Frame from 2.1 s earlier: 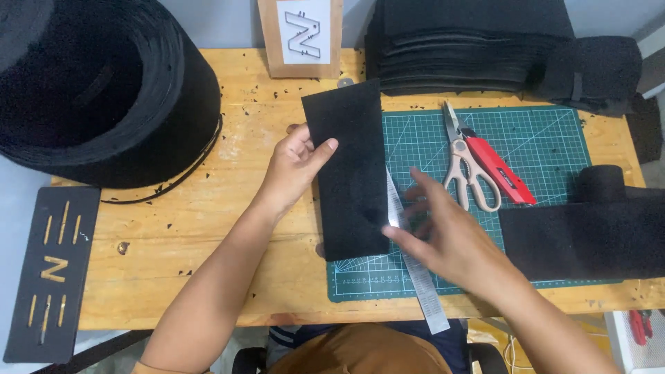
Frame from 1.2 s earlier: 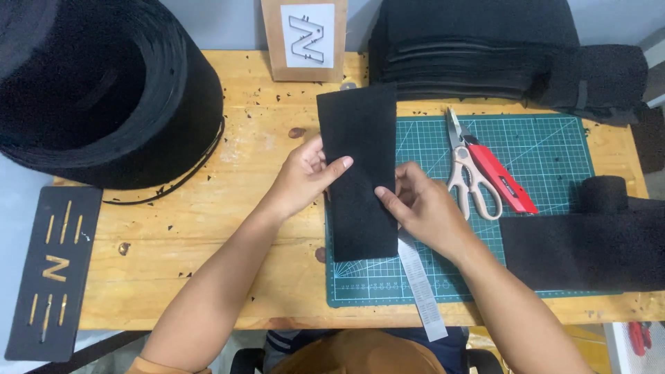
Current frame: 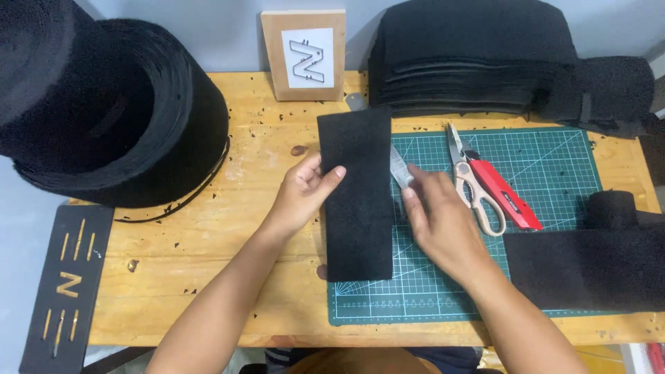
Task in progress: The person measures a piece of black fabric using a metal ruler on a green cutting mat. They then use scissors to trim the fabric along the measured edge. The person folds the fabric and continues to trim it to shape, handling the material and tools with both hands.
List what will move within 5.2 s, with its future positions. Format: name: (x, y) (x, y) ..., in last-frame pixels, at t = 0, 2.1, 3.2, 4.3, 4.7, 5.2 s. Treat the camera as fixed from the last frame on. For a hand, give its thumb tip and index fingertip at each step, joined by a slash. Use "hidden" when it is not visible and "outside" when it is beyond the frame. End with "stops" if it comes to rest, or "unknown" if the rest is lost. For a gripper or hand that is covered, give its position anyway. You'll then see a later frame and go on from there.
black rectangular fabric piece: (357, 195) (357, 192) (359, 192) (388, 252) (406, 266) (424, 274)
metal ruler: (410, 189) (422, 207) (422, 204) (438, 189) stops
partly unrolled black fabric strip: (595, 260) (608, 254) (512, 251) stops
left hand: (333, 173)/(336, 161) (351, 154)/(354, 141) (351, 153)/(351, 148) (390, 213)/(397, 182) (379, 335)/(379, 291) (384, 344)/(378, 295)
right hand: (406, 196)/(405, 170) (607, 289)/outside (450, 279)/(443, 237) (456, 234)/(467, 228) (475, 284)/(499, 293) (417, 306)/(415, 268)

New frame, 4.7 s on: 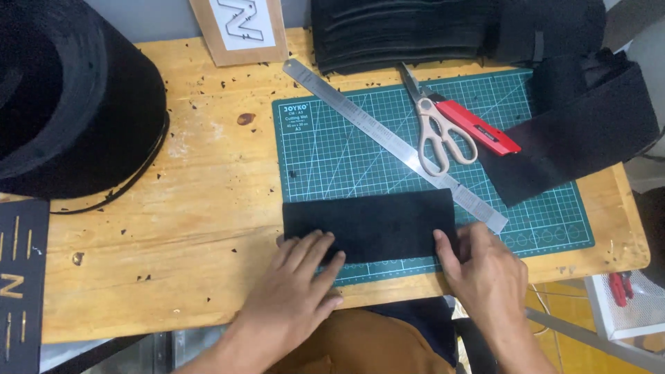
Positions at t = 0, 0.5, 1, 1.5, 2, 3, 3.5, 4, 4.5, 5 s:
black rectangular fabric piece: (369, 226) (383, 231) (381, 232) (378, 234) (373, 239) (371, 237) (360, 232) (355, 229) (378, 225) (377, 229)
left hand: (343, 296)/(342, 254) (349, 305)/(339, 257) (307, 298)/(305, 257) (272, 281)/(303, 253) (285, 275)/(305, 249) (295, 275)/(300, 244) (311, 292)/(296, 281) (344, 327)/(340, 311) (343, 318)/(332, 262) (275, 288)/(277, 260)
right hand: (438, 236)/(462, 243) (378, 263)/(371, 225) (353, 256)/(332, 230) (357, 266)/(323, 246) (335, 272)/(309, 246) (400, 261)/(396, 227) (408, 224)/(412, 197) (334, 238)/(330, 192) (362, 251)/(338, 238) (340, 261)/(314, 236)

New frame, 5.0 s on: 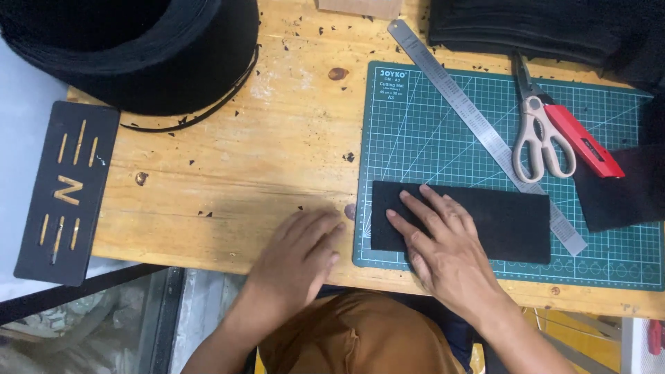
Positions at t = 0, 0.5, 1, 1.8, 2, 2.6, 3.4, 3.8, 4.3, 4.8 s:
black rectangular fabric piece: (460, 222) (454, 230) stops
left hand: (335, 257)/(343, 228) (343, 263)/(355, 247) (343, 265)/(363, 248) (344, 265)/(360, 249) (341, 264)/(360, 250) (342, 266)/(360, 249) (342, 265)/(359, 250) (342, 265)/(359, 250) (350, 267)/(359, 250) (378, 253)/(386, 231)
right hand: (408, 245)/(388, 214) (386, 256)/(381, 220) (384, 258)/(380, 221) (385, 260)/(371, 228) (385, 259)/(370, 229) (385, 260)/(370, 230) (384, 261)/(370, 230) (384, 260)/(369, 230) (384, 260)/(368, 229) (384, 259)/(376, 233)

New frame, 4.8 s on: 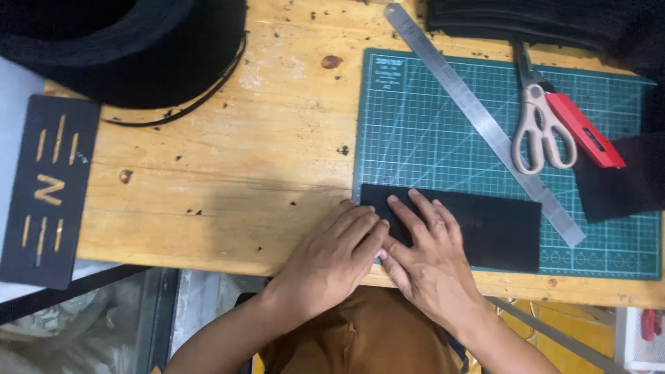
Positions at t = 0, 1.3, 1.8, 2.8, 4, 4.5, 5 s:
left hand: (375, 248)/(383, 226) (377, 237)/(394, 217) (377, 239)/(392, 216) (374, 240)/(390, 216) (335, 247)/(375, 229) (335, 254)/(373, 245) (332, 257)/(371, 244)
right hand: (381, 254)/(373, 228) (451, 252)/(445, 210) (454, 252)/(446, 211) (457, 250)/(452, 208) (462, 249)/(481, 200) (469, 246)/(480, 200) (521, 253)/(516, 218)

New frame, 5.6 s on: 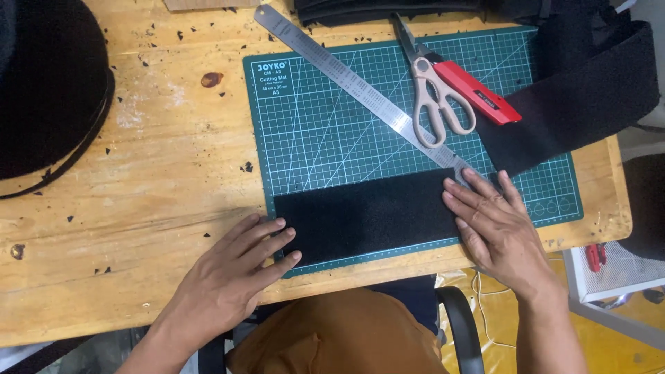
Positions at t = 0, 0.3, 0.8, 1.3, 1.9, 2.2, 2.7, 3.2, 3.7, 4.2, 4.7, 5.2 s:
black rectangular fabric piece: (369, 217) (368, 216) (373, 215) (369, 216) (372, 213) (370, 216) (374, 211) (374, 209) (375, 210) (377, 210) (369, 202) (317, 139)
metal ruler: (375, 101) (375, 101) (375, 101) (375, 101) (375, 101) (375, 101) (392, 101) (399, 105) stops
left hand: (275, 272)/(299, 257) (278, 275)/(301, 255) (276, 274)/(299, 252) (280, 265)/(290, 264) (318, 260)/(373, 226) (434, 220)/(436, 208) (430, 230)/(427, 217) (432, 230)/(430, 215) (432, 231)/(432, 216) (440, 235)/(439, 205) (363, 233)/(380, 195) (255, 78)/(257, 64)
right hand: (459, 222)/(444, 197) (458, 221)/(444, 197) (462, 221)/(445, 194) (459, 222)/(443, 196) (458, 226)/(442, 195) (458, 228)/(444, 195) (484, 202)/(474, 168) (500, 216)/(497, 201) (462, 257)/(466, 240) (446, 254)/(463, 217) (419, 236)/(408, 197) (447, 102)/(419, 115)

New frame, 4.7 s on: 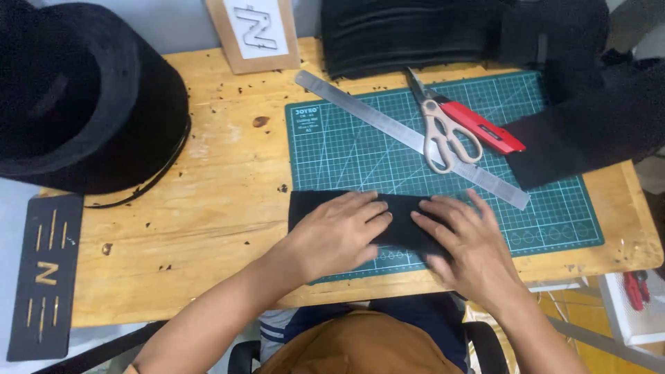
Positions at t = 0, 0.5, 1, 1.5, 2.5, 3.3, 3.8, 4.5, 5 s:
black rectangular fabric piece: (379, 220) (333, 163) (347, 169) (339, 191) (326, 108) (319, 165) (310, 170) (321, 185) (321, 187)
beige-handled scissors: (434, 117) (430, 118) (439, 118) (445, 123) (418, 125) (370, 136) (369, 125) (391, 115) (390, 122)
left hand: (375, 248)/(390, 215) (287, 117)/(289, 108) (290, 114)/(303, 114) (294, 117)/(295, 132) (309, 150)/(311, 146) (311, 123)/(307, 105) (328, 114)/(321, 107) (336, 132)/(341, 115) (340, 134)/(342, 119)
right hand: (425, 253)/(412, 215) (440, 133)/(421, 146) (427, 143)/(452, 124) (437, 139)/(452, 123) (399, 120)/(378, 135) (343, 147)/(346, 158) (333, 141)/(338, 143) (351, 141)/(354, 121) (351, 143)/(353, 131)

